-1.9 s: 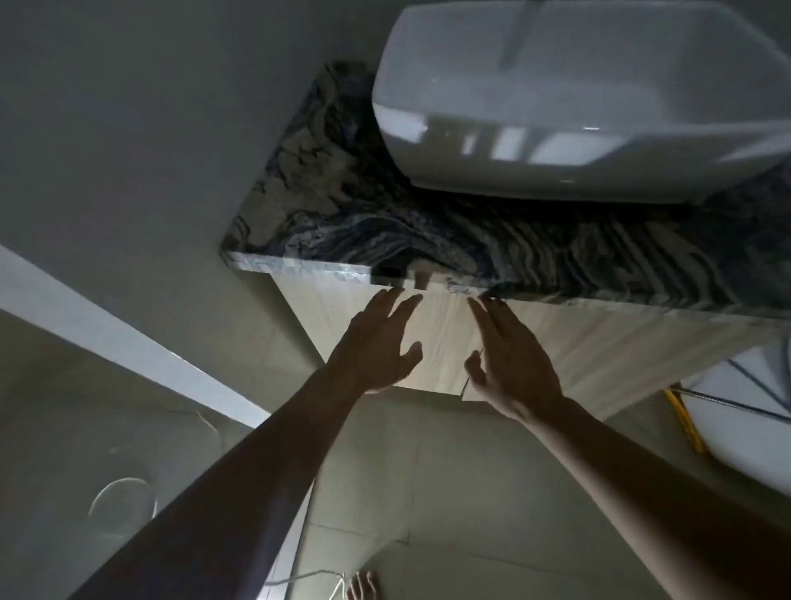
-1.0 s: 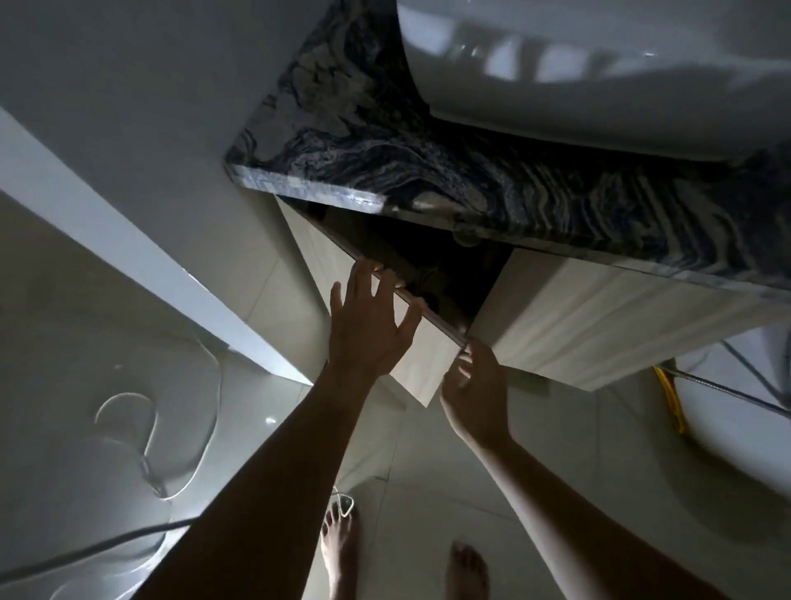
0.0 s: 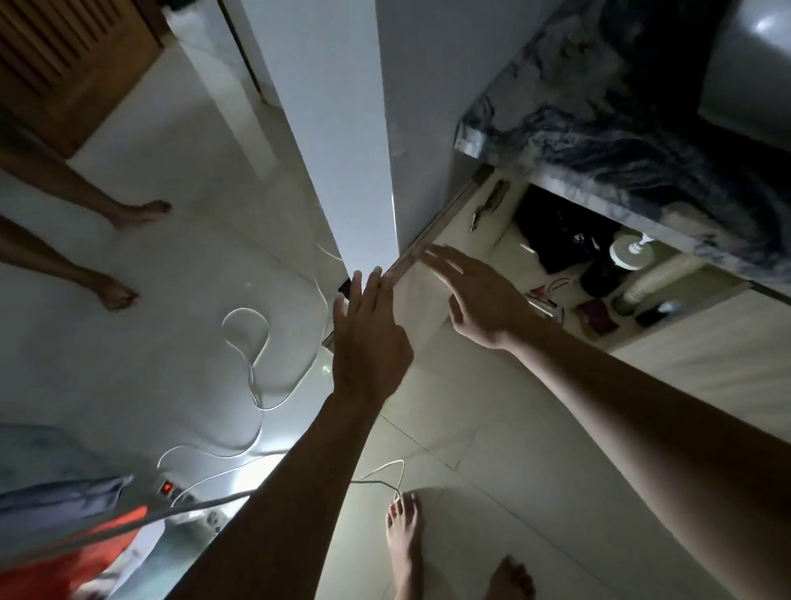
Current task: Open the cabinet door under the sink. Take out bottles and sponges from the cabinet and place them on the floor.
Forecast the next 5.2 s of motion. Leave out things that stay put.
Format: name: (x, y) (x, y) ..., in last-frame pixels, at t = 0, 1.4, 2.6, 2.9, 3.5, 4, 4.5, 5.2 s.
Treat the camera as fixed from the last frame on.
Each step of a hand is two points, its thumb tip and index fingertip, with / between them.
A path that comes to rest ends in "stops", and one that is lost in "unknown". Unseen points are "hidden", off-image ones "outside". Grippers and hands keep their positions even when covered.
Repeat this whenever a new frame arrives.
light wood cabinet door: (408, 278) (395, 296) (395, 296) (395, 296) (395, 296) (395, 296) hidden hidden
light wood cabinet door: (723, 365) outside outside outside outside stops
green bottle with white cap: hidden hidden (703, 399) (703, 399) (703, 399) (703, 399) (689, 398) (726, 417)
square pale yellow pump bottle: hidden (701, 333) (701, 333) (701, 333) (701, 333) (701, 333) (701, 333) (721, 348)
left hand: (392, 332)/(390, 284) outside/(769, 399) outside outside outside (721, 385)/(728, 358) (707, 344)/(709, 301) (731, 352)/(741, 314)
right hand: (454, 298)/(423, 249) (678, 424)/outside outside outside outside (754, 443)/(757, 413) (683, 415)/(686, 379) (704, 413)/(738, 410)

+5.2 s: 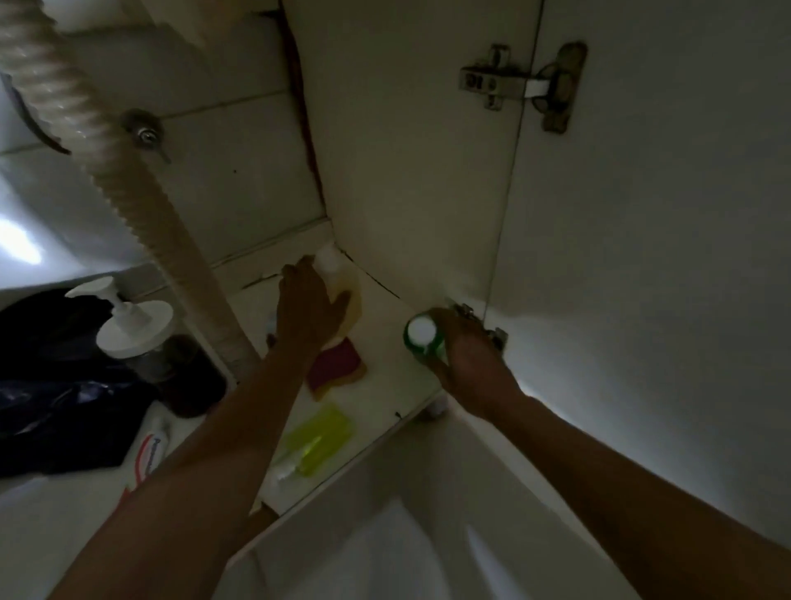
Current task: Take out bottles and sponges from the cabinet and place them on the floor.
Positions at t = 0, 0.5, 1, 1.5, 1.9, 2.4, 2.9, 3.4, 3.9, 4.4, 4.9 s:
green bottle with white cap: (425, 338) (541, 500) (518, 483) (510, 479) (462, 512) stops
square pale yellow pump bottle: (341, 299) (471, 447) (453, 464) (451, 465) (439, 469) stops
small blue pump bottle: (282, 343) (282, 343) (282, 343) (282, 343) (282, 343) (282, 343) (278, 337) (381, 476) (385, 500) (374, 506) (373, 518)
small yellow-green pump bottle: (315, 442) (315, 442) (315, 442) (315, 442) (315, 442) (307, 453) (333, 419) (446, 535) (414, 504) (409, 502) (408, 506)
left hand: (349, 292)/(307, 260) (492, 441)/(453, 399) (470, 480)/(436, 449) (449, 480)/(431, 438) (366, 373)/(358, 364) (286, 350)/(254, 337) (282, 332)/(267, 346) (386, 474)/(362, 472) (396, 513)/(371, 502) (384, 523)/(355, 515) (341, 461)/(340, 461)
right hand: (419, 360)/(423, 320) (515, 494)/(522, 442) (505, 485)/(507, 439) (507, 511)/(517, 486) (399, 410)/(403, 405) (317, 473)/(287, 422) (320, 448)/(320, 393) (441, 543)/(440, 494) (415, 524)/(418, 480) (414, 502)/(413, 474) (375, 397)/(368, 368)

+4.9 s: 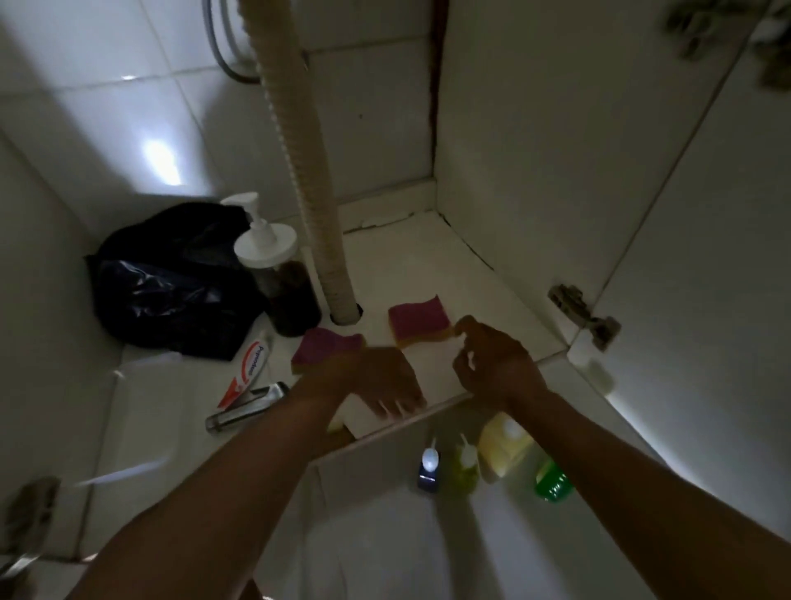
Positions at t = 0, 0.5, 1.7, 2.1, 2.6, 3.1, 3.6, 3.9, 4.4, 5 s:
purple and yellow sponge: (420, 322) (414, 317) (515, 506) (516, 518) (521, 525) stops
purple and yellow sponge: (328, 350) (336, 353) (468, 523) (469, 534) (457, 531) stops
large dark bottle with white pump: (278, 275) (278, 275) (278, 275) (278, 275) (278, 275) (275, 276) (272, 281) (299, 275) (543, 400) (632, 531)
left hand: (419, 401)/(416, 402) (342, 370)/(340, 330) (482, 524)/(459, 505) (485, 522)/(466, 505) (358, 332)/(348, 322) (281, 305)/(249, 260) (289, 317)/(262, 269) (315, 312)/(276, 252) (556, 453)/(558, 370) (632, 585)/(628, 501)
right hand: (459, 353)/(456, 324) (413, 348)/(425, 298) (505, 523)/(533, 489) (511, 502)/(506, 491) (391, 313)/(384, 303) (249, 255)/(258, 216) (250, 292)/(253, 236) (281, 285)/(299, 214) (547, 398)/(572, 327) (640, 562)/(654, 486)

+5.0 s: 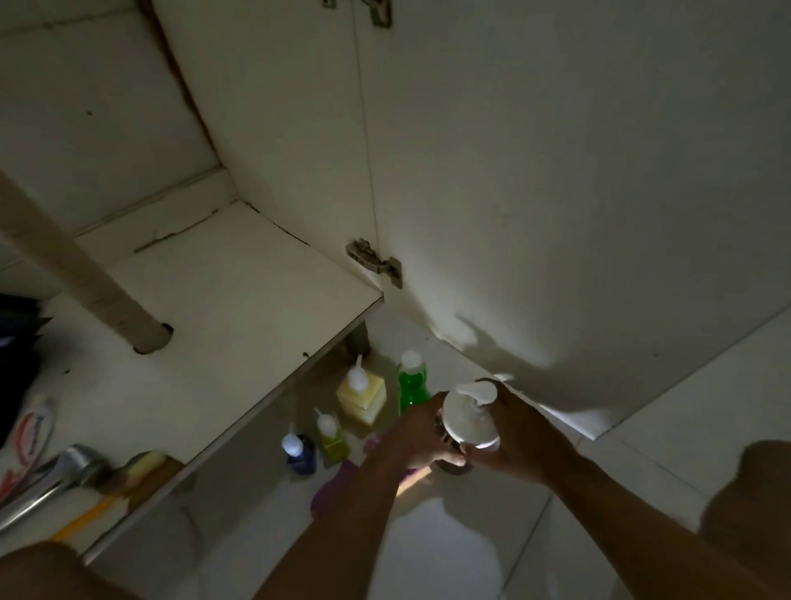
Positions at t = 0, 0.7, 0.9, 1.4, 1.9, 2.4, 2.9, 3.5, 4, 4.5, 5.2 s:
red and white toothpaste tube: (25, 445) (25, 445) (25, 445) (26, 437) (27, 429) (10, 405) (190, 469) (285, 566) (278, 559) (269, 554) (269, 554)
orange toothbrush: (93, 513) (93, 513) (93, 513) (93, 513) (68, 526) (88, 473) (274, 445) (330, 559) (307, 543) (299, 527) (299, 527)
left hand: (469, 467)/(459, 403) (443, 456)/(449, 414) (412, 438)/(421, 413) (124, 389)/(122, 373) (46, 449)/(10, 445) (27, 425)/(8, 422) (181, 439)/(183, 444) (267, 555)/(266, 553) (264, 555)/(254, 535) (39, 478)/(70, 470) outside
right hand: (461, 447)/(460, 383) (458, 458)/(495, 399) (491, 466)/(517, 455) (187, 443)/(198, 426) (100, 495)/(124, 471) (128, 452)/(116, 421) (241, 411)/(240, 393) (301, 521)/(306, 510) (282, 504)/(287, 493) (98, 415)/(87, 405) (54, 488)/(53, 467)

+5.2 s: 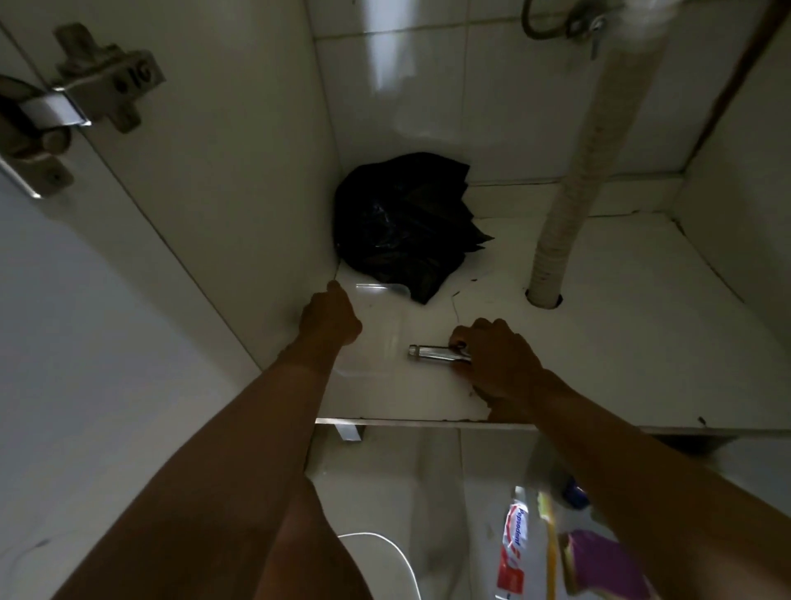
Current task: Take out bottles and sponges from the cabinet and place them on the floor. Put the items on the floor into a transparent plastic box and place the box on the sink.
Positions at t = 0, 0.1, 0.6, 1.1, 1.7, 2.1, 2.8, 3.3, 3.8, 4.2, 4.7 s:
chrome bidet sprayer head: (445, 354) (456, 351) (663, 521) outside outside outside stops
transparent plastic box: (368, 332) (381, 333) (534, 422) outside outside outside hidden hidden hidden hidden hidden
left hand: (350, 323)/(332, 291) (358, 320)/(339, 289) (510, 380)/(511, 369) outside outside outside (530, 317)/(520, 316) (439, 236)/(425, 215) (398, 247)/(354, 197) (390, 245)/(366, 225) (410, 239)/(377, 224)
right hand: (452, 360)/(453, 344) (462, 364)/(464, 346) (646, 531)/(645, 518) outside outside outside (598, 387)/(604, 380) (496, 256)/(512, 235) (430, 269)/(457, 209) (412, 275)/(431, 240) (438, 254)/(440, 244)

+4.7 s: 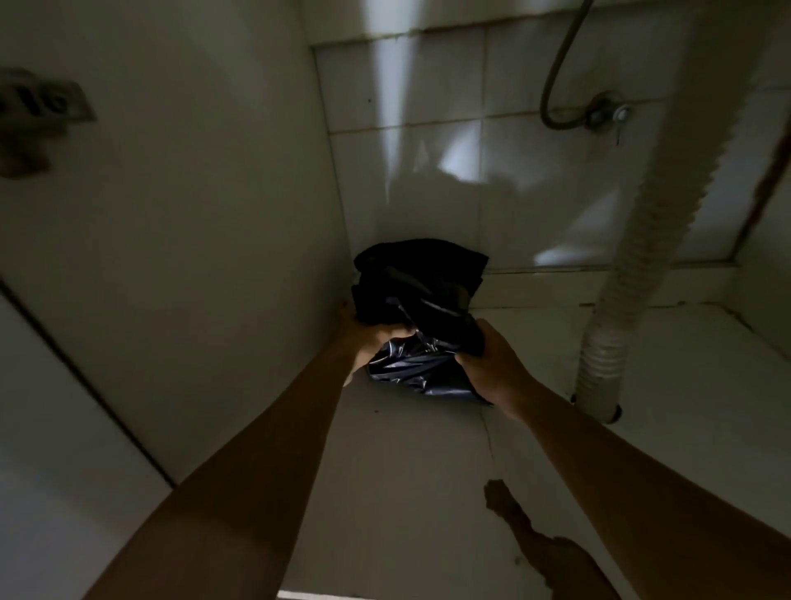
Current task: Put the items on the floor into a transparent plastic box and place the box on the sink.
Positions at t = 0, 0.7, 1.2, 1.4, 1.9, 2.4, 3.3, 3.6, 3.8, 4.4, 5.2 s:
black plastic bag: (418, 318) (473, 374) outside outside outside outside stops
left hand: (423, 330)/(385, 311) (475, 323)/(403, 317) outside outside outside outside outside outside outside outside outside
right hand: (457, 348)/(459, 336) (545, 406)/(575, 394) outside outside outside outside outside outside outside outside outside

